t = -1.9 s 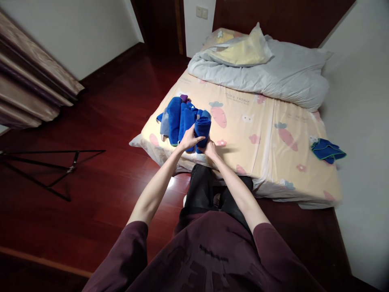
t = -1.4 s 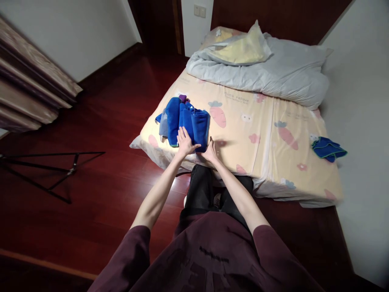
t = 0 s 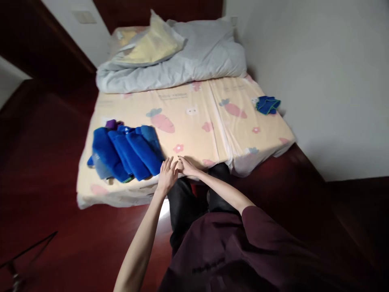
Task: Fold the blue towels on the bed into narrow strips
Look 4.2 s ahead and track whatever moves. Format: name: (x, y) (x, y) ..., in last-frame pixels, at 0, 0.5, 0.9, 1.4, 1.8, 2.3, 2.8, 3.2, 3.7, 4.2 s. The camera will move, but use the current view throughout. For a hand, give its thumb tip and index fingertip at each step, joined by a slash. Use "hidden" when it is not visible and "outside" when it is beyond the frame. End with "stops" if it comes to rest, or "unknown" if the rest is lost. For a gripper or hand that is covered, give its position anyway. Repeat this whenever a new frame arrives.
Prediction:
blue towel with green trim: (267, 105) (267, 105) (267, 105) (267, 105) (260, 120) (250, 148) (245, 152) (245, 153) (238, 157) (235, 158)
left hand: (177, 169)/(179, 161) (219, 160)/(220, 160) (223, 154)/(222, 156) (223, 155)/(223, 156) (223, 154)/(223, 155) (229, 176)/(229, 174) (229, 171)/(233, 169) (227, 179)/(233, 177) (217, 157)/(219, 152) (214, 145)/(214, 149)
right hand: (177, 171)/(176, 156) (247, 141)/(249, 137) (264, 127)/(266, 122) (262, 112)/(263, 111) (248, 151)/(247, 151) (235, 183)/(233, 182) (225, 196)/(221, 195) (222, 197)/(218, 196) stops

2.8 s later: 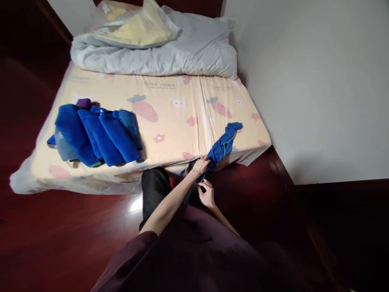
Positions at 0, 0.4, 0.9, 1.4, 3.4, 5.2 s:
blue towel with green trim: (221, 148) (221, 149) (216, 152) (211, 153) (25, 191) (203, 134)
left hand: (205, 165)/(210, 164) (203, 172)/(209, 171) (196, 151)/(198, 146) (193, 139)/(193, 142) unknown
right hand: (198, 187)/(194, 186) (195, 188)/(191, 187) (194, 190)/(190, 189) (193, 190)/(190, 190) (163, 207)/(155, 204) (274, 122)/(276, 120)

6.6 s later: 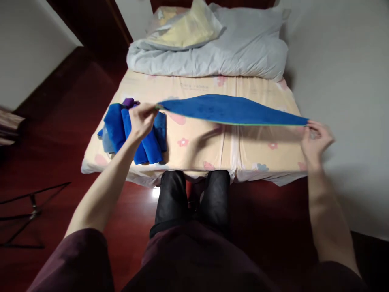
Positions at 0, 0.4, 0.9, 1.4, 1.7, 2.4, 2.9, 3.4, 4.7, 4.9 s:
blue towel with green trim: (230, 110) (218, 134) stops
left hand: (158, 109)/(160, 107) (174, 152)/(178, 153) (169, 159)/(173, 160) (171, 161)/(174, 163) (199, 145)/(200, 138) (198, 149)/(199, 142) (201, 148)/(201, 142) (226, 145)/(230, 141) (183, 147)/(183, 139) (183, 147)/(183, 139)
right hand: (307, 128)/(305, 126) (263, 158)/(260, 157) (266, 166)/(261, 165) (263, 169)/(259, 168) (214, 145)/(212, 135) (237, 148)/(236, 142) (254, 152)/(251, 144) (254, 151)/(251, 144) (248, 144)/(247, 138) (218, 135)/(218, 128)

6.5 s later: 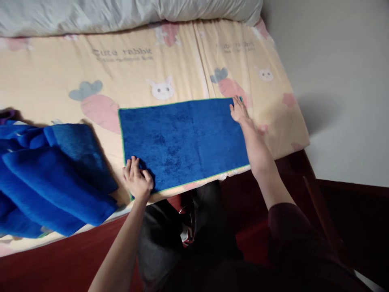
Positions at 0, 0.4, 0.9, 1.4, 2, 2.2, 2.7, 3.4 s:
left hand: (146, 170)/(140, 157) (145, 169)/(140, 157) (194, 151)/(191, 139) (159, 125)/(149, 114) (133, 120)/(121, 111) (146, 139)/(136, 127) (156, 169)/(151, 156) (155, 172)/(150, 158)
right hand: (229, 105)/(231, 95) (225, 146)/(225, 133) (226, 146)/(226, 134) (227, 146)/(226, 134) (227, 146)/(226, 134) (227, 146)/(226, 134) (226, 146)/(226, 136) (219, 111)/(224, 102)

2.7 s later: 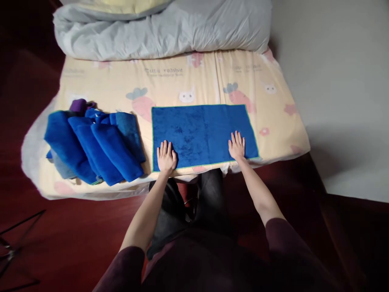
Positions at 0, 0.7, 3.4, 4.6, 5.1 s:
left hand: (174, 151)/(171, 142) (172, 154)/(170, 144) (211, 166)/(212, 165) (210, 170)/(211, 167) (209, 171)/(210, 169)
right hand: (230, 141)/(231, 134) (227, 114)/(232, 108) unknown

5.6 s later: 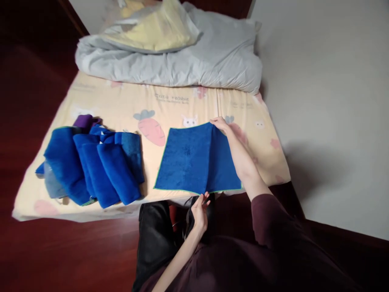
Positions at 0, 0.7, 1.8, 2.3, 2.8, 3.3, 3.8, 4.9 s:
blue towel with green trim: (204, 158) (197, 146) (226, 191) (225, 190) (214, 204) (201, 186) (189, 140) (191, 173)
left hand: (203, 194)/(204, 194) (125, 137)/(124, 140) (120, 129)/(108, 133) (120, 136)/(109, 135) (115, 143)/(109, 149) (128, 141)/(124, 144) (116, 123)/(115, 124) (155, 196)/(154, 197)

